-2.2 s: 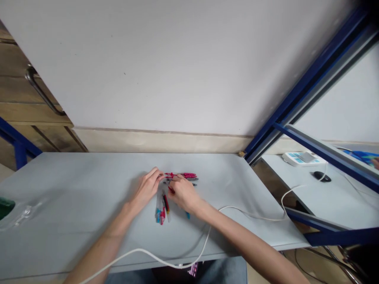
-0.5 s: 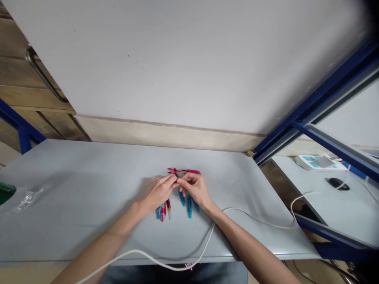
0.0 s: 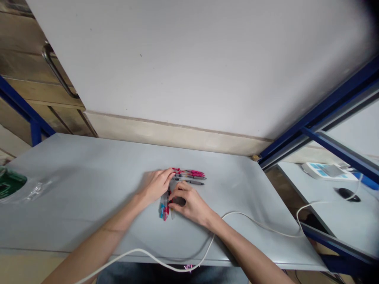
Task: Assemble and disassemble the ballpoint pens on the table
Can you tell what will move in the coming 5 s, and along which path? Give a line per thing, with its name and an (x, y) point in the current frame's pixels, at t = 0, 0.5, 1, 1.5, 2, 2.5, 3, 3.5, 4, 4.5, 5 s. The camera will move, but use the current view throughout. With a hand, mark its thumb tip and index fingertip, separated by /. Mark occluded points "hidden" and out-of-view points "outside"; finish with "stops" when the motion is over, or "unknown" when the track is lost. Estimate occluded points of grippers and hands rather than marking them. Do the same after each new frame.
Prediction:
blue pen grip section: (198, 205) (198, 205) (198, 205) (198, 205) (198, 205) (198, 205) (201, 188) (192, 181) (197, 177) stops
clear pen barrel with blue clip: hidden hidden (169, 177) (173, 179) hidden hidden hidden hidden (176, 180) stops
left hand: (173, 173)/(173, 178) (173, 174)/(173, 176) (175, 174)/(174, 178) (178, 177)/(177, 182) (178, 179)/(177, 184) (178, 177)/(178, 181) (178, 178)/(177, 182) (179, 180)/(178, 185) stops
right hand: (170, 206)/(168, 202) (171, 202)/(169, 198) (193, 172)/(191, 173) (190, 174)/(187, 174) (186, 177)/(185, 176) (194, 198)/(192, 187) (200, 192)/(196, 183) (197, 172)/(190, 179) (205, 168)/(197, 175) stops

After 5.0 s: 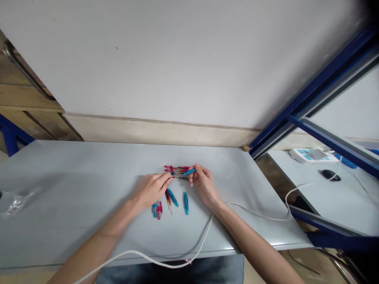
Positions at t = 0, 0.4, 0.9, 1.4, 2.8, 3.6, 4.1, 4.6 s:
blue pen grip section: (190, 172) (186, 174) (183, 175) (181, 181) (179, 182) (179, 178) (178, 182) (180, 179)
left hand: (171, 178)/(170, 183) (172, 179)/(171, 183) (172, 179)/(172, 182) (174, 183)/(175, 183) (174, 184)/(180, 181) (173, 180)/(174, 178) (174, 182)/(174, 182) (172, 180)/(173, 181)
right hand: (197, 163)/(190, 171) (194, 165)/(186, 172) (190, 167)/(183, 173) (178, 182)/(176, 179) (182, 177)/(187, 191) (182, 179)/(178, 179) (181, 178)/(187, 192) (183, 175)/(189, 189)

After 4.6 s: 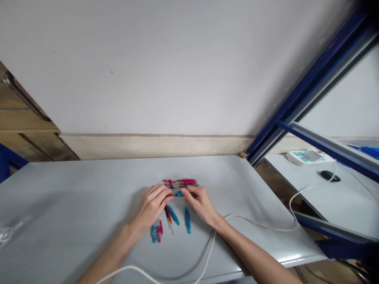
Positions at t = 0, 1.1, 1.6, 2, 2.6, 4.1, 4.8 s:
blue pen grip section: (179, 194) (184, 189) (188, 197) (190, 199) stops
clear pen barrel with blue clip: (153, 233) (153, 233) (153, 233) (153, 233) (152, 231) (166, 191) (164, 194)
red ink refill: (169, 215) (169, 215) (169, 215) (169, 215) hidden (187, 177) (175, 185)
left hand: (171, 196)/(173, 197) (167, 191)/(171, 189) (167, 194)/(169, 193) (166, 194)/(169, 193) (152, 214)/(153, 205) (170, 190)/(173, 187) (171, 191)/(175, 188)
right hand: (182, 190)/(189, 204) (186, 183)/(188, 196) (190, 198)/(192, 196) (190, 199)/(190, 196) (168, 213)/(167, 205) (189, 174)/(188, 179) (184, 179)/(183, 179)

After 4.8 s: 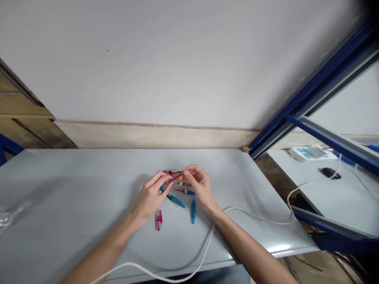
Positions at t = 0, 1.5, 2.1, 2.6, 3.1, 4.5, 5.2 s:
blue pen grip section: (192, 211) (192, 211) (192, 211) (192, 211) (192, 211) (183, 176) (174, 185)
clear pen barrel with blue clip: (165, 186) (158, 184) (161, 185) (161, 188) (156, 190) hidden (160, 189)
left hand: (171, 183)/(175, 180) (164, 177)/(165, 181) (167, 180)/(169, 183) (170, 183)/(172, 185) (173, 186)/(177, 182) unknown
right hand: (185, 171)/(183, 171) (162, 201)/(161, 200) (182, 176)/(179, 177) (178, 180)/(175, 180) (184, 188)/(180, 188) (191, 170)/(189, 172) (181, 184)/(179, 182)

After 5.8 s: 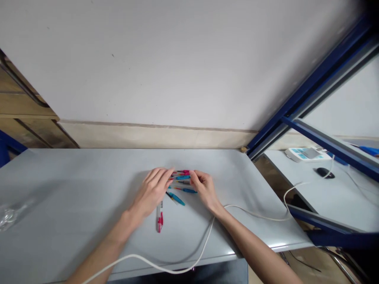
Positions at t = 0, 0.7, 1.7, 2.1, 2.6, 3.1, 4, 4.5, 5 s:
blue pen grip section: (182, 178) (184, 183) (187, 183) (196, 179) (199, 180) (189, 189) stops
clear pen barrel with blue clip: (167, 181) (169, 185) (169, 185) (178, 184) (181, 187) (168, 188) stops
clear pen barrel with red clip: (160, 218) (160, 218) (160, 218) (160, 218) (160, 218) (160, 218) (157, 213) (164, 185) (165, 191)
black ink refill: (171, 196) (171, 196) (171, 196) (171, 196) (171, 196) (171, 196) (164, 191) (182, 169) (181, 170)
left hand: (170, 181)/(177, 172) (175, 185)/(177, 184) (175, 185)/(176, 182) (154, 178)/(163, 177) (157, 182)/(163, 183) (158, 181)/(164, 181) (158, 201)/(155, 211) (169, 182)/(174, 181) (171, 187)/(174, 187)
right hand: (190, 171)/(192, 185) (186, 175)/(186, 188) (187, 176)/(189, 184) (197, 172)/(202, 183) (197, 174)/(201, 185) (185, 190)/(186, 191) (173, 195)/(172, 197) (184, 173)/(185, 182) (182, 176)/(180, 176)

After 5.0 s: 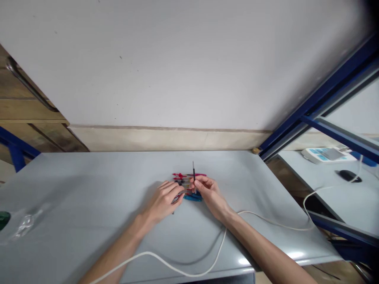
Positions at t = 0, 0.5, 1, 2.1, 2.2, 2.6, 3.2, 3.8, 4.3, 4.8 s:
blue pen grip section: (192, 198) (192, 198) (192, 198) hidden hidden hidden hidden (208, 188) (207, 192) (198, 199)
clear pen barrel with red clip: (177, 197) (182, 194) (178, 197) (174, 199) (175, 197) (169, 189) (167, 189) (171, 192) (173, 194) (168, 199)
black ink refill: (194, 176) (203, 181) (202, 183) (185, 195) (186, 194) hidden hidden hidden hidden hidden
left hand: (183, 193)/(185, 193) (182, 191)/(185, 190) (182, 192)/(185, 192) (181, 196)/(180, 202) (180, 194)/(180, 201) (173, 185)/(176, 186) (173, 185)/(174, 188) (173, 191)/(179, 192) (174, 193)/(178, 197) (190, 202)/(187, 202)
right hand: (194, 182)/(191, 182) (197, 181)/(195, 185) (195, 186)/(193, 187) (187, 194)/(190, 198) (187, 194)/(189, 195) (179, 212)/(176, 215) (197, 205)/(192, 208) (199, 187)/(197, 189) (195, 190)/(194, 192) (188, 198)/(191, 201)

